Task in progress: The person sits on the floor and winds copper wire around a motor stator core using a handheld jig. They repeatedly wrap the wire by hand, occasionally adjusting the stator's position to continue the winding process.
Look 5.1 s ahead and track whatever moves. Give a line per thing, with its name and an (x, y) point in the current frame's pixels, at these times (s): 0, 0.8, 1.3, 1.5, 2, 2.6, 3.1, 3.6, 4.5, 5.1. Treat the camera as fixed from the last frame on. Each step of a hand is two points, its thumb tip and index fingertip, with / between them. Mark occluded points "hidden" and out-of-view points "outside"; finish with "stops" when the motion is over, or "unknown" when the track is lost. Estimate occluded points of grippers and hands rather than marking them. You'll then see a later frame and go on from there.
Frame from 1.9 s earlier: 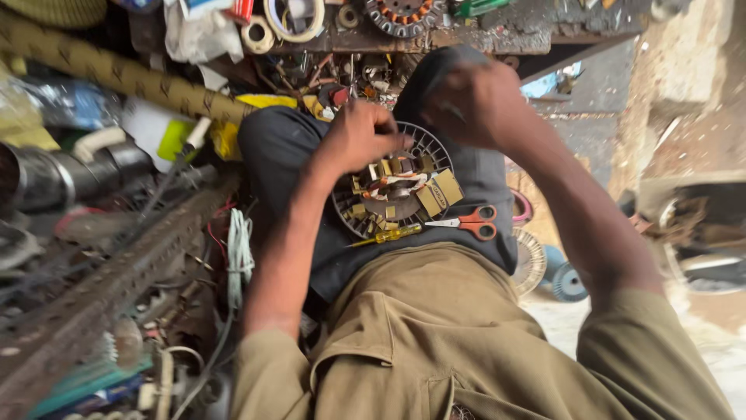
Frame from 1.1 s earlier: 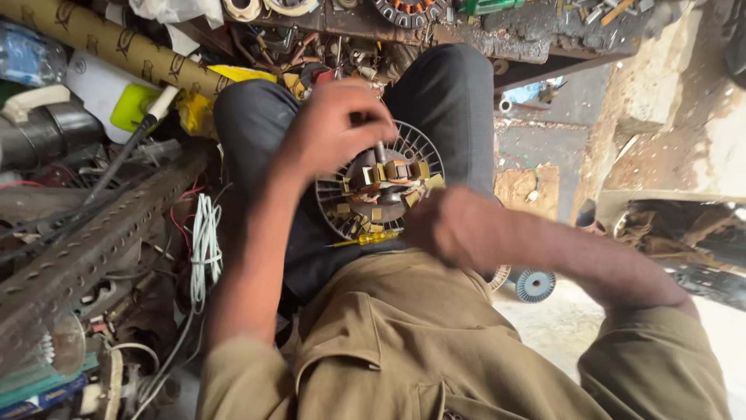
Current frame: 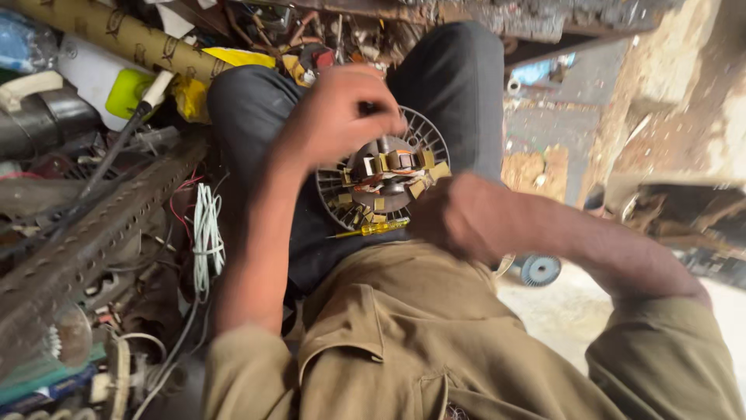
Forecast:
thin copper wire: (396, 166) (398, 124) (394, 140) (426, 127) (433, 114) (419, 143) (436, 109) (422, 122) (396, 147) (397, 134)
left hand: (408, 123)/(405, 119) (384, 166)/(373, 164) (384, 195)/(379, 187) (432, 126)/(422, 110) (426, 121)/(413, 114) (417, 127)/(409, 110) (428, 122)/(416, 114) (420, 130)/(401, 126) (376, 176)/(366, 173) (393, 187)/(387, 187)
right hand: (445, 223)/(442, 217) (415, 107)/(413, 99) (418, 142)/(408, 123) (443, 128)/(449, 119) (439, 118)/(437, 102) (453, 148)/(447, 139) (446, 112)/(442, 102) (424, 95)/(423, 83) (424, 173)/(405, 141) (398, 118)/(395, 102)

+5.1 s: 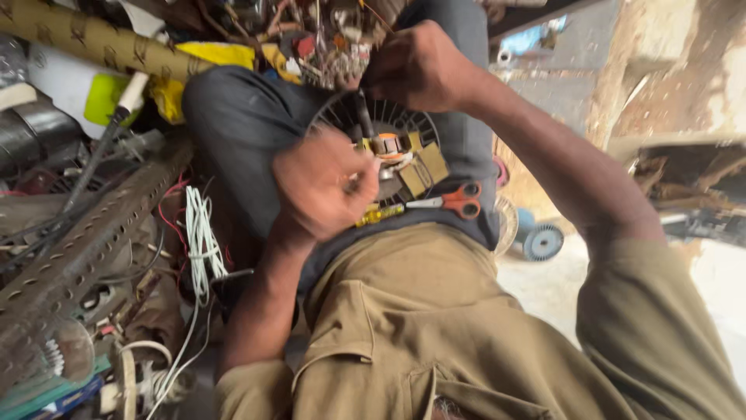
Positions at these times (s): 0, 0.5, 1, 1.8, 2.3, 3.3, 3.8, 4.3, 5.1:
thin copper wire: (373, 119) (371, 124) (377, 139) (405, 114) (412, 85) (404, 142) (434, 80) (415, 86) (392, 102)
left hand: (373, 175)/(368, 175) (377, 185)/(376, 179) (377, 187)/(371, 188) (403, 112)/(391, 98) (404, 104)/(376, 92) (373, 193)/(370, 185) (388, 99)/(363, 100) (385, 86)/(364, 87) (380, 115)/(358, 117)
right hand: (373, 102)/(368, 86) (394, 125)/(381, 106) (407, 145)/(402, 133) (426, 110)/(425, 101) (419, 91)/(418, 78) (438, 147)/(431, 138) (497, 185)/(488, 182) (449, 85)/(451, 75) (415, 84)/(414, 75)

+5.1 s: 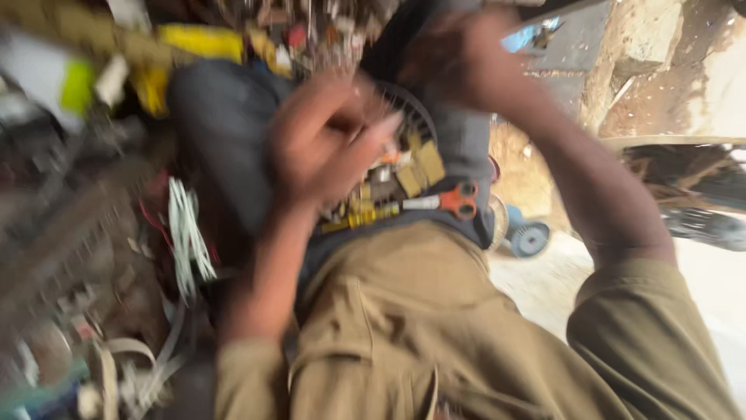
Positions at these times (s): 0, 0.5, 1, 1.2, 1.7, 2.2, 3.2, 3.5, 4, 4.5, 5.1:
thin copper wire: (390, 100) (374, 111) (369, 121) (401, 101) (385, 103) (366, 106) (364, 127) (385, 134) (394, 120) (403, 98) (394, 127)
left hand: (380, 115)/(357, 116) (352, 146)/(345, 143) (371, 173)/(362, 175) (394, 105)/(380, 94) (384, 95)/(363, 97) (369, 137)/(358, 139) (369, 180)/(361, 178) (389, 106)/(378, 91) (386, 115)/(381, 94) (403, 101)/(383, 85) (390, 127)/(380, 108)
right hand: (413, 81)/(413, 72) (375, 88)/(374, 73) (372, 98)/(369, 85) (435, 85)/(447, 77) (396, 82)/(398, 74) (383, 81)/(379, 73) (379, 120)/(371, 103) (436, 168)/(417, 165) (419, 125)/(419, 116) (422, 85)/(421, 79) (431, 146)/(404, 139)

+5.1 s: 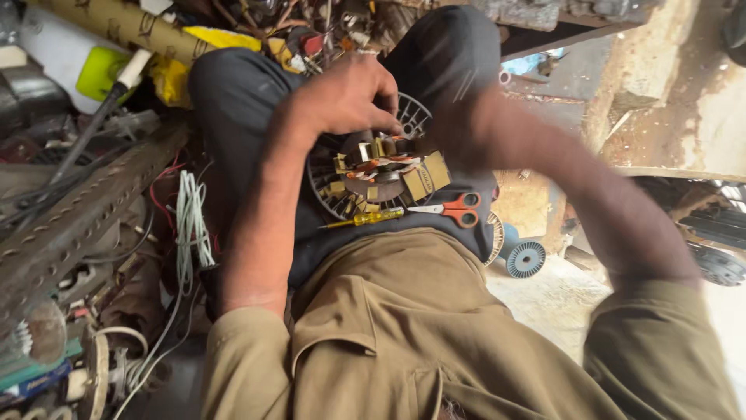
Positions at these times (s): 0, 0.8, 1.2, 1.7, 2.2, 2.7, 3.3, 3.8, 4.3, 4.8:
thin copper wire: (413, 135) (388, 140) (395, 164) (398, 159) (402, 142) (412, 126) (401, 140) (413, 122) (422, 99) (409, 119)
left hand: (409, 135)/(401, 116) (388, 193)/(385, 186) (404, 108)/(388, 101) (408, 112)/(402, 102) (409, 116)/(403, 103) (407, 119)/(399, 102) (405, 113)/(402, 100) (407, 117)/(400, 100) (416, 110)/(403, 94) (400, 124)/(387, 119)
right hand: (447, 157)/(422, 148) (409, 155)/(393, 133) (436, 204)/(428, 200) (429, 196)/(423, 192) (451, 192)/(440, 169) (438, 140)/(432, 127) (456, 184)/(440, 164) (436, 136)/(438, 131) (428, 95)/(425, 79) (412, 88)/(413, 79)

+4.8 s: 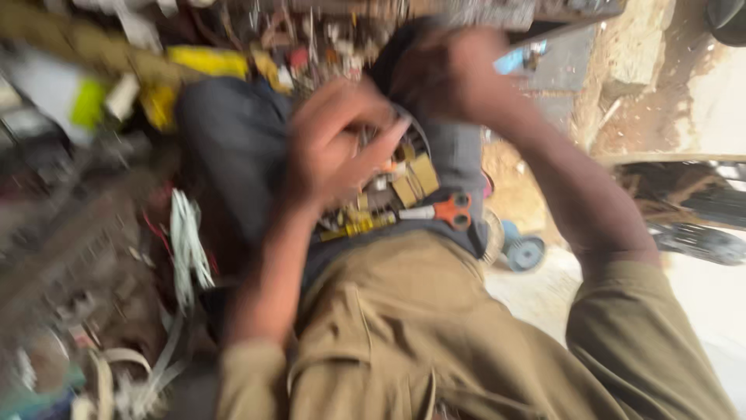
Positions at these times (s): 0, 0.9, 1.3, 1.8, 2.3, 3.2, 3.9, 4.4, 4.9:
thin copper wire: (394, 124) (375, 161) (381, 172) (384, 153) (395, 144) (372, 165) (370, 163) (367, 152) (379, 175)
left hand: (384, 130)/(371, 127) (375, 208)/(375, 198) (384, 120)/(374, 113) (388, 127)/(376, 114) (393, 130)/(380, 118) (362, 193)/(344, 153) (370, 187)/(368, 168) (370, 187)/(367, 159) (358, 162)/(356, 153)
right hand: (395, 93)/(395, 83) (390, 169)/(385, 157) (416, 215)/(414, 208) (424, 184)/(418, 176) (411, 150)/(410, 139) (390, 187)/(402, 166) (386, 183)/(392, 169) (377, 160)/(368, 159) (399, 205)/(387, 196)

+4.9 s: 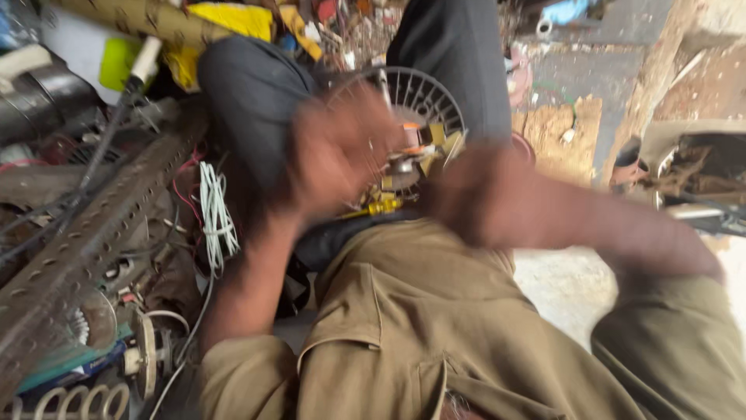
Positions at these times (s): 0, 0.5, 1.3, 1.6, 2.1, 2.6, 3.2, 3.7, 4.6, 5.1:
thin copper wire: (406, 152) (406, 142) (396, 119) (418, 123) (439, 75) (432, 72) (421, 66) (400, 94) (409, 153) (405, 141)
left hand: (382, 139)/(380, 127) (412, 83)/(404, 74) (389, 183)/(387, 178) (413, 111)/(407, 93) (432, 87)/(411, 72) (404, 111)/(382, 105) (398, 97)/(386, 88) (393, 166)/(387, 157) (401, 158)/(392, 147) (419, 76)/(408, 65)
right hand: (427, 184)/(413, 174) (465, 198)/(444, 180) (410, 110)/(410, 108) (466, 137)/(437, 130) (478, 55)/(488, 52) (422, 55)/(425, 50) (431, 52)/(427, 45) (421, 80)/(419, 69) (432, 224)/(407, 209) (460, 187)/(441, 183)

